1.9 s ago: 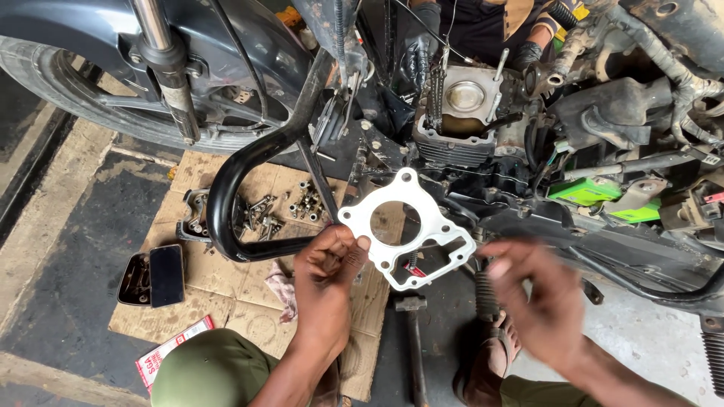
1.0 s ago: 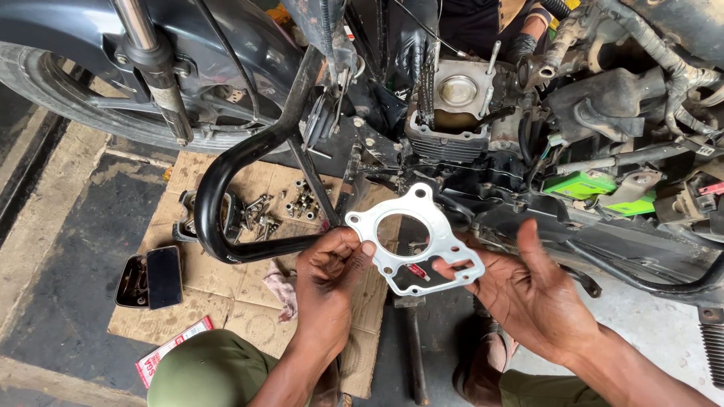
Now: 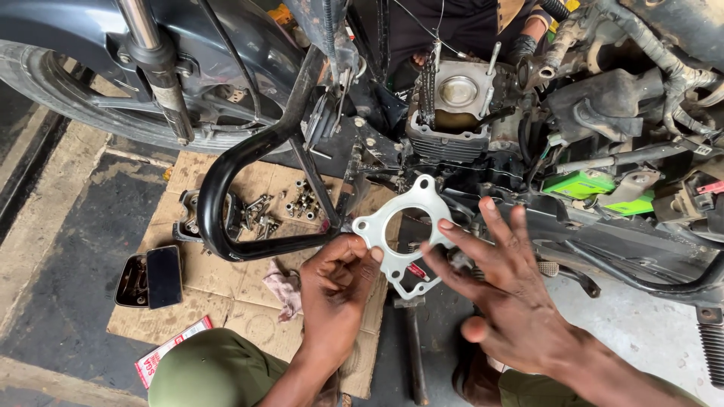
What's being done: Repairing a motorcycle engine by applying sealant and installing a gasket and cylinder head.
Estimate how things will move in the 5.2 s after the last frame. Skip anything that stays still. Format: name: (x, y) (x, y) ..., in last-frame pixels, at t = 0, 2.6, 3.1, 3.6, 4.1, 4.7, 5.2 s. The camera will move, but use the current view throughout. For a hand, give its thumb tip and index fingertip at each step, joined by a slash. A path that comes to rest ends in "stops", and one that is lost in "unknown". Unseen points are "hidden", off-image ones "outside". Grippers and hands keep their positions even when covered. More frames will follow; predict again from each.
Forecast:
silver metal head gasket: (409, 235) (358, 201) (351, 210) (366, 230) (374, 233) (380, 238) (390, 234)
thin wire tied to timing chain: (440, 18) (440, 18) (440, 4) outside outside outside outside
left hand: (381, 253)/(379, 258) (322, 225)/(299, 218) (315, 236)/(290, 226) (327, 246)/(307, 239) (334, 245)/(315, 235) (340, 249)/(326, 233) (354, 241)/(345, 226)

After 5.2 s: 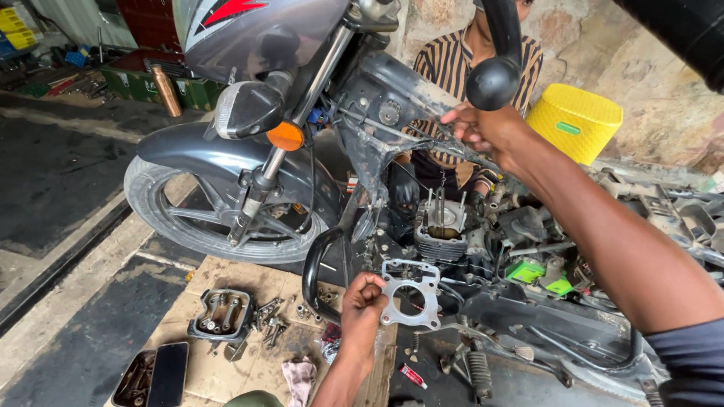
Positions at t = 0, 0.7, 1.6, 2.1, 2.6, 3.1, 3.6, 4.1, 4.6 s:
silver metal head gasket: (411, 294) (430, 259) (448, 231) (438, 174) (424, 184) (419, 190) (421, 189) (410, 189) (411, 190)
thin wire tied to timing chain: (446, 153) (459, 173) (459, 172) (461, 173) (435, 170) (426, 183) (425, 192) stops
left hand: (387, 300)/(385, 288) (399, 270)/(400, 257) (412, 214)/(431, 205) (407, 158)/(415, 149) (398, 160)/(400, 149) (390, 170)/(395, 160) (394, 169)/(392, 164) (383, 167)/(382, 164) (388, 171)/(384, 161)
right hand: (462, 113)/(447, 124) (487, 156)/(464, 163) (493, 148)/(482, 159) (472, 152)/(460, 154) (440, 163)/(436, 160) (434, 178)/(424, 173) (434, 189)/(428, 174) (443, 174)/(430, 159) (435, 189)/(430, 176)

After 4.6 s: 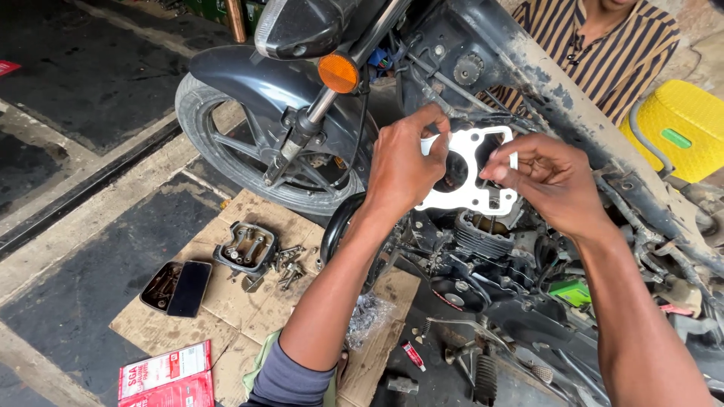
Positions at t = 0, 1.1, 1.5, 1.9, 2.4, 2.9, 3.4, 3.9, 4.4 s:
silver metal head gasket: (467, 170) (509, 205) (513, 217) (503, 212) (503, 212) (511, 206) (500, 205) (500, 205) (506, 202)
thin wire tied to timing chain: (486, 175) (550, 213) (556, 194) (587, 184) (628, 181) (617, 171) (592, 168) (584, 160) (612, 161)
left hand: (443, 140)/(442, 126) (493, 187)/(506, 172) (522, 180)/(535, 166) (521, 184)/(522, 178) (506, 189)/(500, 181) (486, 188)/(477, 205) (483, 185)/(483, 191) stops
right hand: (499, 175)/(497, 157) (547, 201)/(536, 205) (554, 184)/(552, 187) (581, 176)/(586, 177) (617, 178)/(616, 175) (612, 167)/(603, 166) (588, 166)/(580, 164) (580, 157)/(572, 158) (625, 141)/(615, 146)

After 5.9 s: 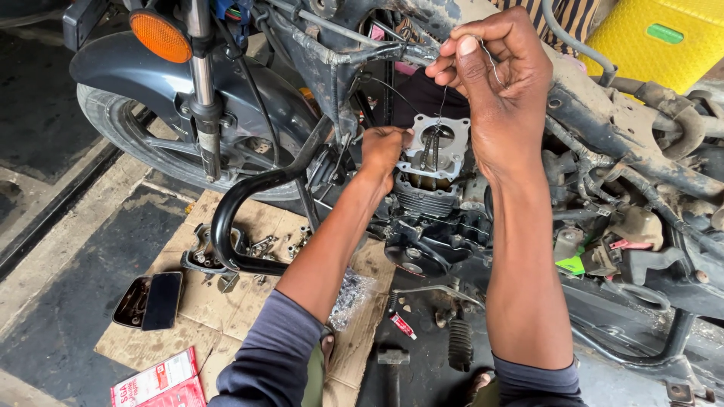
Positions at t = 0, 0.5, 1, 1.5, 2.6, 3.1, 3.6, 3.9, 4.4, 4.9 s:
silver metal head gasket: (434, 147) (434, 148) (438, 152) (438, 152) (435, 150) (439, 154) (431, 163) (430, 211) stops
thin wire tied to timing chain: (452, 70) (450, 69) (442, 78) (425, 104) (416, 101) (418, 107) (413, 96) (418, 85) (426, 87) (436, 75)
left hand: (412, 133)/(415, 135) (413, 127)/(409, 133) (432, 140)/(431, 90) (432, 93)/(445, 105) (421, 101)/(439, 107) (431, 113)/(452, 115) (423, 93)/(429, 107) (429, 84)/(436, 85) (392, 63)/(405, 17) (414, 16)/(416, 0)
right hand: (461, 43)/(460, 50) (456, 46)/(455, 48) (437, 62)/(444, 49) (473, 178)/(475, 149) (432, 182)/(457, 158) (418, 184)/(462, 155) (418, 188)/(464, 158) (430, 156)/(459, 122) (427, 108)/(417, 102) (437, 99)/(433, 83)

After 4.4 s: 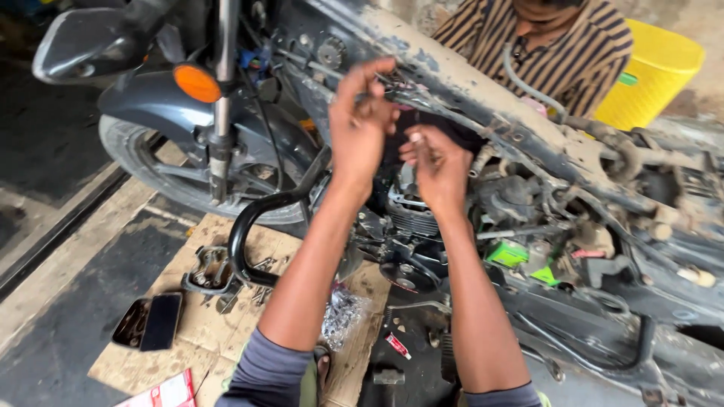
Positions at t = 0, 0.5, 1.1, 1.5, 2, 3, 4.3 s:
thin wire tied to timing chain: (412, 122) (420, 114) (418, 110) (411, 108) (428, 116) (411, 109) (401, 124)
left hand: (384, 105)/(393, 73) (400, 71)/(401, 60) (394, 92)/(398, 83) (369, 115)/(377, 90) (416, 102)/(418, 96) (388, 96)/(386, 90) (377, 190)/(390, 185)
right hand: (413, 138)/(405, 134) (421, 132)/(417, 119) (421, 126)/(416, 113) (417, 126)/(412, 113) (420, 124)/(412, 118) (415, 123)/(407, 118) (444, 228)/(457, 208)

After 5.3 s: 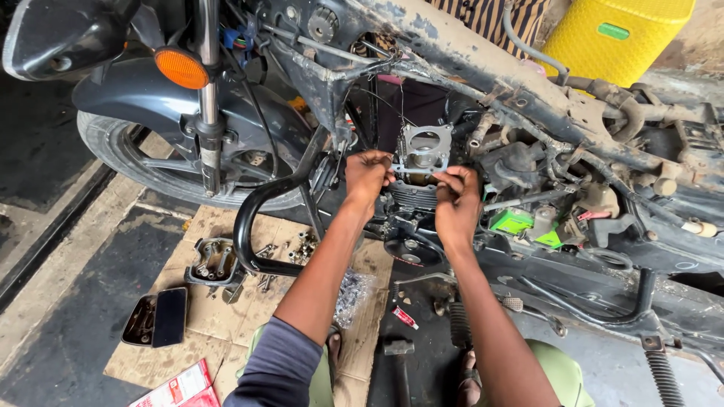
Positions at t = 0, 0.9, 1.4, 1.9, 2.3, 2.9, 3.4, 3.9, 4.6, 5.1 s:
left hand: (390, 158)/(393, 157) (388, 160)/(394, 151) (404, 133)/(401, 120) (417, 137)/(411, 130) (417, 135)/(412, 128) (428, 145)/(453, 122) (430, 141)/(452, 131) (423, 143)/(451, 131) (430, 152)/(448, 137) (429, 149)/(449, 136)
right hand: (446, 181)/(450, 170) (452, 177)/(452, 159) (452, 179)/(453, 157) (443, 173)/(453, 155) (435, 178)/(452, 154) (434, 175)/(465, 150) (430, 173)/(462, 146) (432, 169)/(459, 144) (422, 169)/(449, 145) (427, 168)/(451, 146)

